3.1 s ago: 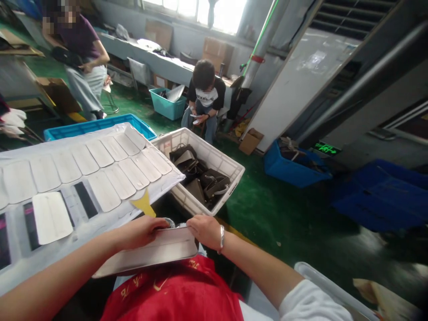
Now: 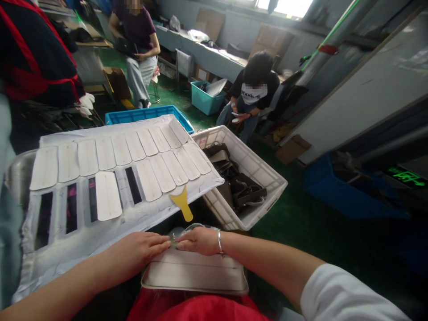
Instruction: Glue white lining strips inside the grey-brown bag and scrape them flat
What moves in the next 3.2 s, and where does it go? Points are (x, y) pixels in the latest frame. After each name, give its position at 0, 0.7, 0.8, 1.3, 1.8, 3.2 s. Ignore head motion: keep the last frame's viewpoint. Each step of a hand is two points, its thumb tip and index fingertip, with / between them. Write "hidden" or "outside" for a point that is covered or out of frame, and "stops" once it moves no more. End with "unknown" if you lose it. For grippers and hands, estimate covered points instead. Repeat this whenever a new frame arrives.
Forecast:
grey-brown bag with white lining: (194, 270) (200, 270) (206, 275) (205, 288) (205, 287) (196, 275)
left hand: (158, 253)/(173, 248) (155, 261)/(174, 252) (171, 269)/(186, 258) (235, 303)/(233, 302) (232, 291)/(227, 294) (218, 282)/(213, 288)
right hand: (178, 248)/(173, 245) (219, 252)/(208, 243) (235, 256)/(224, 245) (256, 308)/(253, 308) (251, 303)/(248, 297) (232, 280)/(225, 298)

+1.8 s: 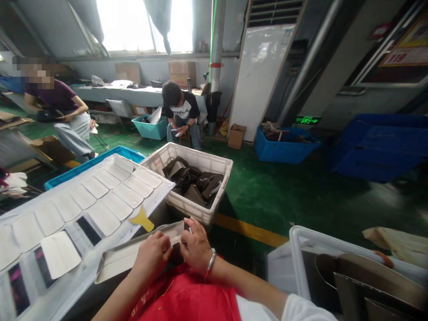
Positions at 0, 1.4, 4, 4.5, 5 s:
grey-brown bag with white lining: (142, 251) (139, 250) (139, 244) (143, 244) (133, 248)
left hand: (171, 246)/(169, 251) (158, 246)/(156, 252) (115, 263)/(115, 267) (115, 267)/(120, 261) (95, 272)/(94, 279)
right hand: (183, 244)/(180, 242) (173, 241)/(166, 253) (137, 253)/(124, 271) unknown

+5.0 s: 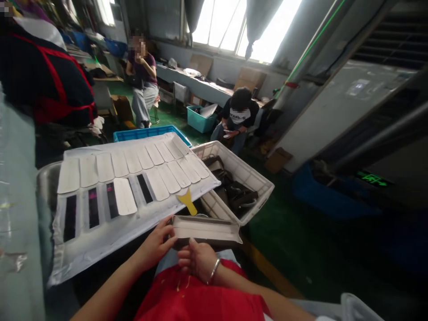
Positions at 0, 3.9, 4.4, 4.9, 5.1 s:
grey-brown bag with white lining: (205, 232) hidden hidden (212, 237) (211, 241)
yellow plastic scraper: (187, 202) (299, 252) (332, 251) (269, 250) (251, 249)
right hand: (193, 235)/(184, 248) (337, 262)/(327, 257) (365, 254)/(345, 250) unknown

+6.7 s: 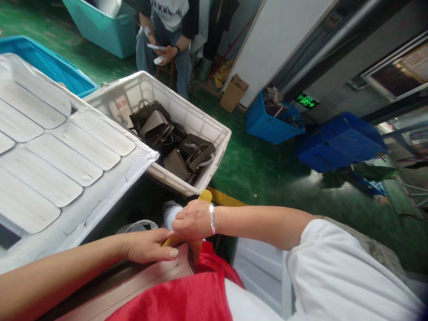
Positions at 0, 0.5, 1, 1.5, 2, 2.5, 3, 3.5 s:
grey-brown bag with white lining: (127, 290) (128, 289) (129, 295) (140, 296) (132, 316) (138, 319) (143, 309) (147, 305)
yellow plastic scraper: (193, 234) (198, 235) (200, 242) (206, 247) (225, 260) (218, 251) (201, 231) (212, 243)
left hand: (177, 253)/(184, 251) (182, 244)/(181, 257) (186, 246)/(185, 258) (197, 256)/(203, 253) (187, 261)/(185, 245) (189, 262)/(188, 241) (186, 254)/(181, 255) (199, 255)/(196, 245)
right hand: (170, 238)/(182, 230) (173, 241)/(183, 234) (176, 240)/(187, 235) (183, 245)/(188, 241) (214, 243)/(217, 249) (207, 243)/(211, 239) (176, 247)/(182, 233) (199, 239)/(204, 235)

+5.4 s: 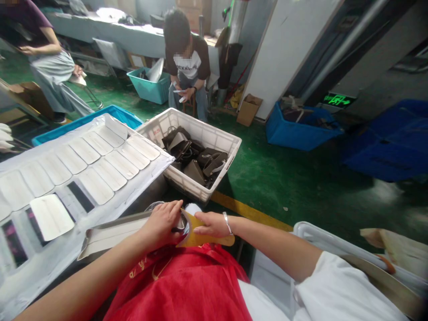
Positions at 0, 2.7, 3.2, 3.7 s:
yellow plastic scraper: (202, 233) hidden (203, 211) (192, 225)

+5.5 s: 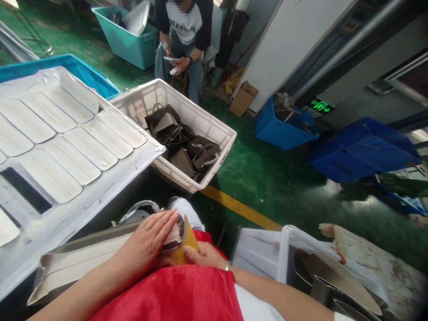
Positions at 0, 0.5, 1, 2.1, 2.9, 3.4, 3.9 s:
grey-brown bag with white lining: (110, 259) (108, 260) (108, 258) (105, 263) (109, 262) (109, 263) (125, 253)
yellow plastic scraper: (187, 245) (186, 241) (186, 234) (193, 227) (210, 202) (199, 200) (186, 197)
left hand: (175, 261)/(177, 215) (167, 238)/(178, 217) (172, 242)/(177, 213) (176, 248)/(180, 218) (179, 255)/(179, 221) (180, 256)/(180, 221) (182, 266)/(178, 224)
right hand: (185, 251)/(179, 256) (183, 247)/(182, 254) (184, 239)/(184, 247) (178, 226)/(174, 233) (198, 197)/(190, 205) unknown

